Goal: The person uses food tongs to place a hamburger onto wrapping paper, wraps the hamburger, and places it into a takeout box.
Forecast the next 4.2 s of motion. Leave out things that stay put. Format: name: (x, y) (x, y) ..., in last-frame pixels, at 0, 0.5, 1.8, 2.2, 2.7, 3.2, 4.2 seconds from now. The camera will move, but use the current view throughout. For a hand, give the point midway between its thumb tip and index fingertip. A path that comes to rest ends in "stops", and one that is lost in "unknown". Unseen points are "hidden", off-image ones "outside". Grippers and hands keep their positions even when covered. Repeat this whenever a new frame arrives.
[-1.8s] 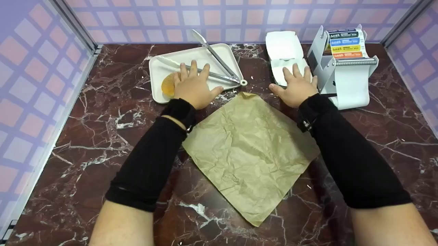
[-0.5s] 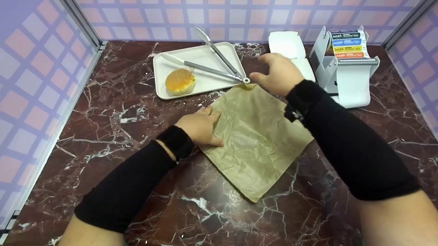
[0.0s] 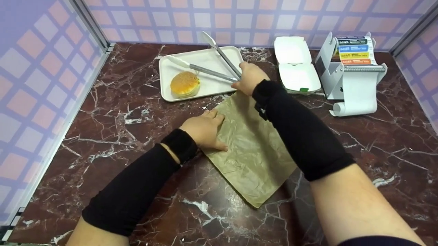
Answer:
metal tongs with white tips: (214, 64) (211, 63) (213, 87) (213, 90) (213, 89) (243, 89) (290, 132)
hamburger: (185, 85) (185, 85) (185, 85) (184, 84) (185, 82) (210, 77) (255, 123)
right hand: (234, 74) (228, 75) (234, 96) (233, 94) (234, 93) (267, 96) (320, 135)

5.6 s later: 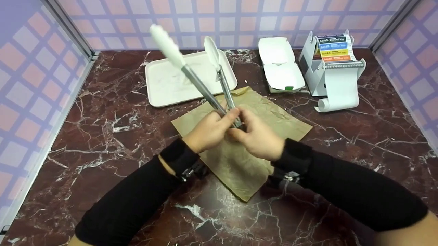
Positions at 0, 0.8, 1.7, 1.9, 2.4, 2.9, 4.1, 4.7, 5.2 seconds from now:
metal tongs with white tips: (209, 81) (170, 61) (175, 77) (175, 77) (174, 82) stops
brown wrapping paper: (242, 146) (242, 146) (242, 146) (242, 146) (242, 146) (242, 146) (245, 138) stops
left hand: (237, 105) (166, 77) (166, 87) (165, 87) (208, 114) (214, 132) (217, 127) stops
right hand: (227, 117) (255, 110) (252, 97) (248, 99) (248, 98) (248, 97) (237, 92) (241, 109) (240, 123)

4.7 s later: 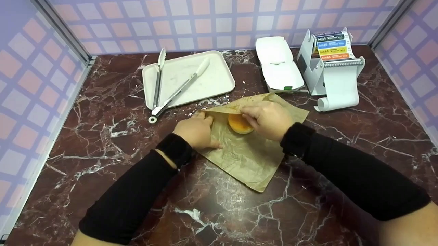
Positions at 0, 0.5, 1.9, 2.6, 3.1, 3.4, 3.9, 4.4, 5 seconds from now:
brown wrapping paper: (243, 140) (243, 139) (248, 138) (247, 138) (248, 135) (246, 127) (243, 126) stops
left hand: (215, 129) (214, 130) (247, 119) (247, 121) (247, 123) (244, 121) (237, 108) (239, 105) (239, 102)
right hand: (239, 111) (239, 125) (254, 124) (254, 157) (253, 156) (253, 123) (252, 109) (250, 99) (241, 117)

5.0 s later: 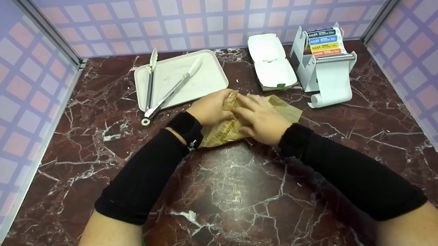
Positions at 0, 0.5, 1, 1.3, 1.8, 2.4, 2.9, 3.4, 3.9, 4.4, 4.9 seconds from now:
brown wrapping paper: (234, 123) (233, 123) (233, 123) (233, 122) (233, 124) (237, 122) (232, 123) (230, 123) (229, 124) (228, 124) (223, 121)
left hand: (232, 102) (227, 98) (225, 98) (224, 112) (222, 111) (233, 122) (228, 123) (212, 119) (183, 125) (181, 120) (181, 107)
right hand: (234, 117) (233, 117) (233, 118) (234, 116) (234, 118) (235, 120) (230, 119) (231, 122) (229, 122) (229, 121) (224, 120)

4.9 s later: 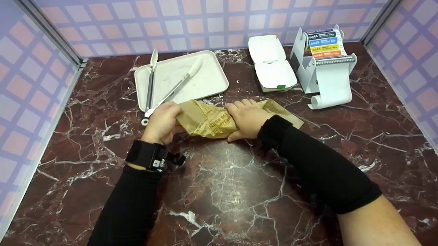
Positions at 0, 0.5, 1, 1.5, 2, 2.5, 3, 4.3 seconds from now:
brown wrapping paper: (223, 122) (223, 122) (223, 121) (225, 121) (229, 120) (242, 115) (244, 117) (248, 121)
left hand: (181, 108) (195, 104) (211, 104) (211, 102) (216, 98) (229, 103) (234, 106) (242, 111)

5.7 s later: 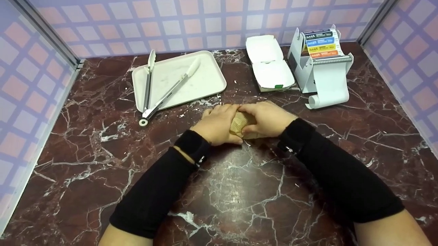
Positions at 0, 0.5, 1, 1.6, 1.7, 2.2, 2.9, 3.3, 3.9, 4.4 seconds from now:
brown wrapping paper: (242, 123) (245, 122) (255, 125) (259, 122) (259, 122) (259, 121) (256, 121) (250, 120) (245, 120) (231, 120)
right hand: (238, 118) (243, 114) (263, 105) (272, 108) (270, 104) (277, 92) (266, 93) (258, 93) (245, 111) (231, 111)

